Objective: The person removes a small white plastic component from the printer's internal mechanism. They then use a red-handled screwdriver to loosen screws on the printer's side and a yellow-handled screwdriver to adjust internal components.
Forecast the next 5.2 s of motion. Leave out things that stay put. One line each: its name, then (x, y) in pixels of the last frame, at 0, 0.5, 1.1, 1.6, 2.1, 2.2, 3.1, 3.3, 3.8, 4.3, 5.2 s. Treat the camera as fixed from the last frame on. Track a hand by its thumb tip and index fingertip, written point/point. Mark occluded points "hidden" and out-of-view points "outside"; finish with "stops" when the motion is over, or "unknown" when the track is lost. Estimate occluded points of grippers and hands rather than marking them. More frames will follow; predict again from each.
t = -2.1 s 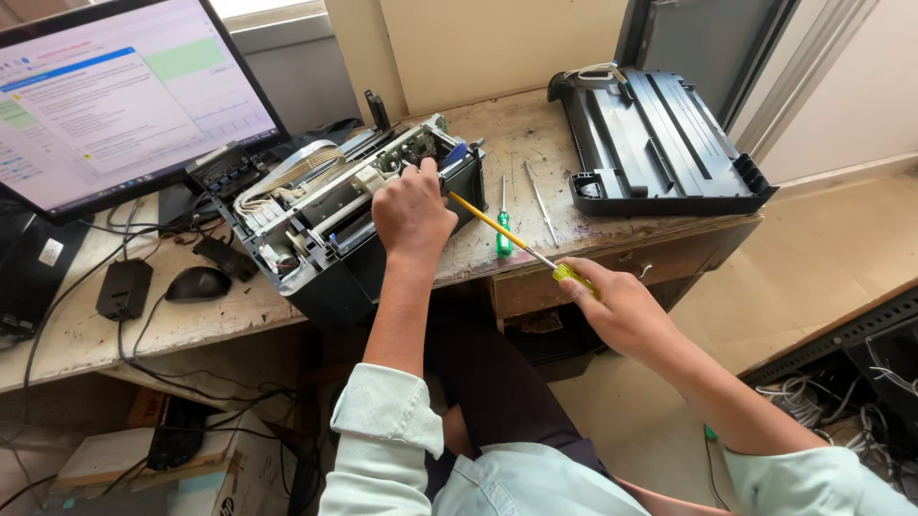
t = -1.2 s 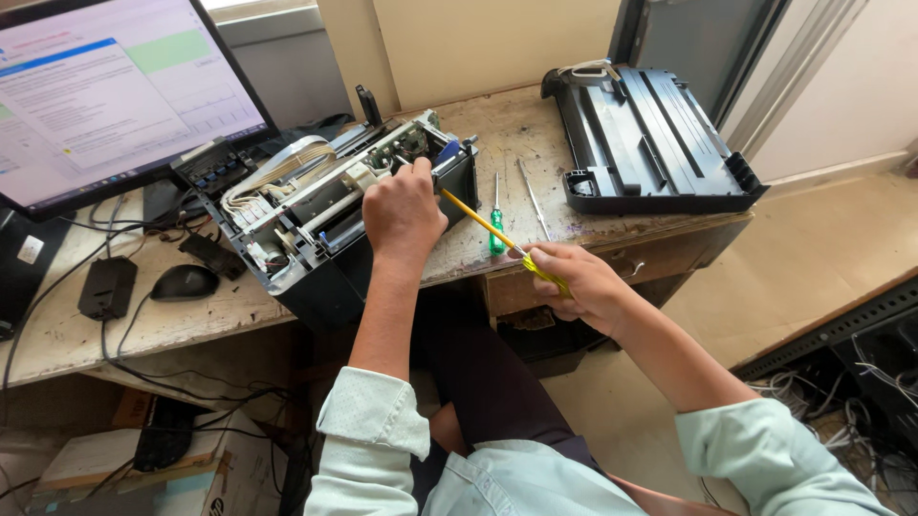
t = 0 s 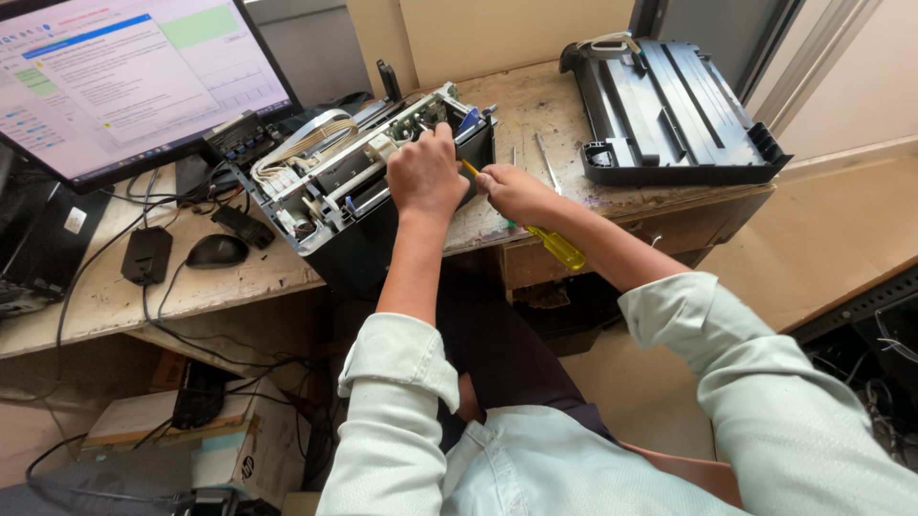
long yellow-handled screwdriver: (498, 192) (500, 195) (505, 193) (508, 200) (513, 199) (512, 200) (516, 203) (537, 221) (576, 234) (488, 222) (491, 235)
left hand: (451, 163)/(440, 151) (443, 169)/(440, 153) (444, 167)/(440, 153) (445, 167)/(441, 150) (445, 171)/(441, 151) (447, 170)/(442, 150) (446, 168)/(441, 154) (447, 163)/(442, 147) (455, 152)/(438, 123) (459, 197)/(459, 184) (445, 208)/(447, 202)
right hand: (480, 179)/(483, 196) (482, 183)/(485, 203) (491, 194)/(504, 201) (495, 201)/(509, 205) (499, 198)/(502, 215) (498, 188)/(496, 210) (503, 202)/(513, 220) (527, 223)/(535, 228) (573, 243)/(587, 260) (510, 234)/(496, 249) (579, 268)/(569, 268)

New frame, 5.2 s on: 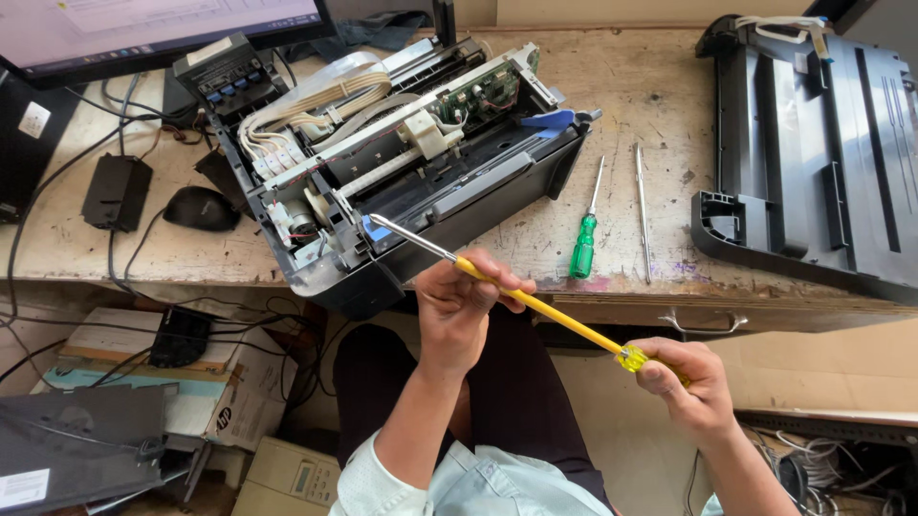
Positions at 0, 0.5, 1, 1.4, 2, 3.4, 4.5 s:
long yellow-handled screwdriver: (542, 308) (662, 178) (701, 60) (699, 52) (683, 52) (693, 135) (715, 107)
left hand: (491, 285)/(497, 274) (558, 323)/(553, 305) (435, 117)/(419, 132) (476, 103)/(459, 109) (478, 112)/(456, 118) (132, 204)/(101, 185) (180, 180)/(172, 174)
right hand: (644, 369)/(626, 353) (642, 296)/(637, 282) (659, 197)/(647, 200) (655, 194)/(643, 201) (648, 187)/(638, 198) (680, 167)/(665, 191) (689, 201)/(670, 208)

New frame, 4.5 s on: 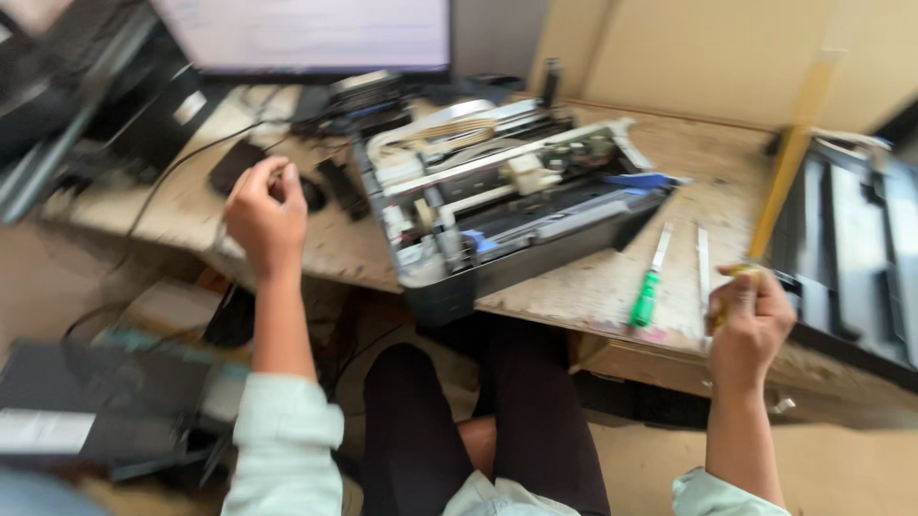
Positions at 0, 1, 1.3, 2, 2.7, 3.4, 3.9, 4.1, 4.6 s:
long yellow-handled screwdriver: (779, 193) (656, 227) (653, 228) (650, 228) (652, 222) (667, 218) stops
left hand: (290, 169)/(285, 163) (518, 138)/(532, 133) (517, 143)/(530, 138) (513, 142)/(531, 130) (515, 142)/(525, 125) (541, 136)/(568, 125) (576, 173)/(576, 176) (557, 170)/(587, 153) (544, 144)/(568, 139)
right hand: (744, 272)/(723, 276) (728, 300)/(732, 266) (721, 298)/(728, 270) (742, 301)/(725, 263) (734, 281)/(712, 274) (727, 272)/(745, 260) (698, 291)/(736, 253) (716, 278)/(730, 256) (729, 270)/(740, 260)

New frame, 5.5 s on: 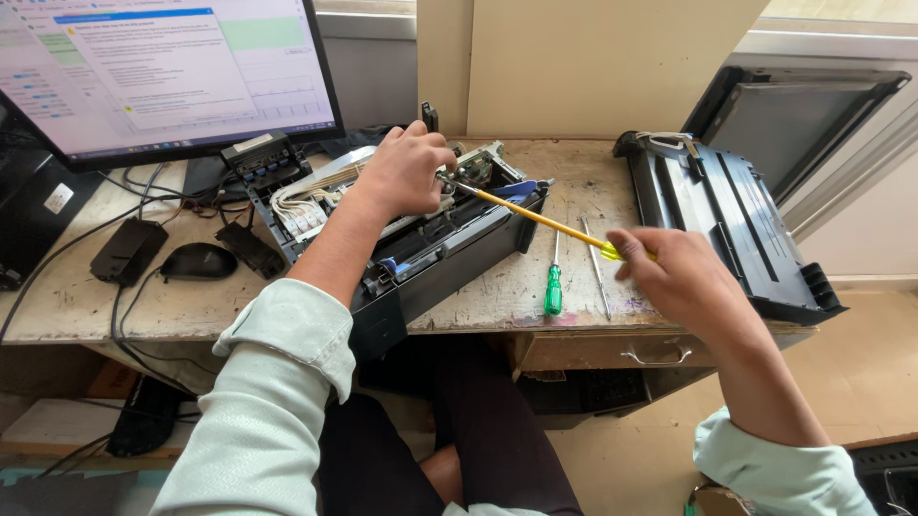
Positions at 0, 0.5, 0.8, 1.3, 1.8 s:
right hand: (606, 241)/(618, 245) (602, 253)/(619, 226) (592, 246)/(606, 222) (601, 240)/(612, 217) (603, 241)/(611, 235)

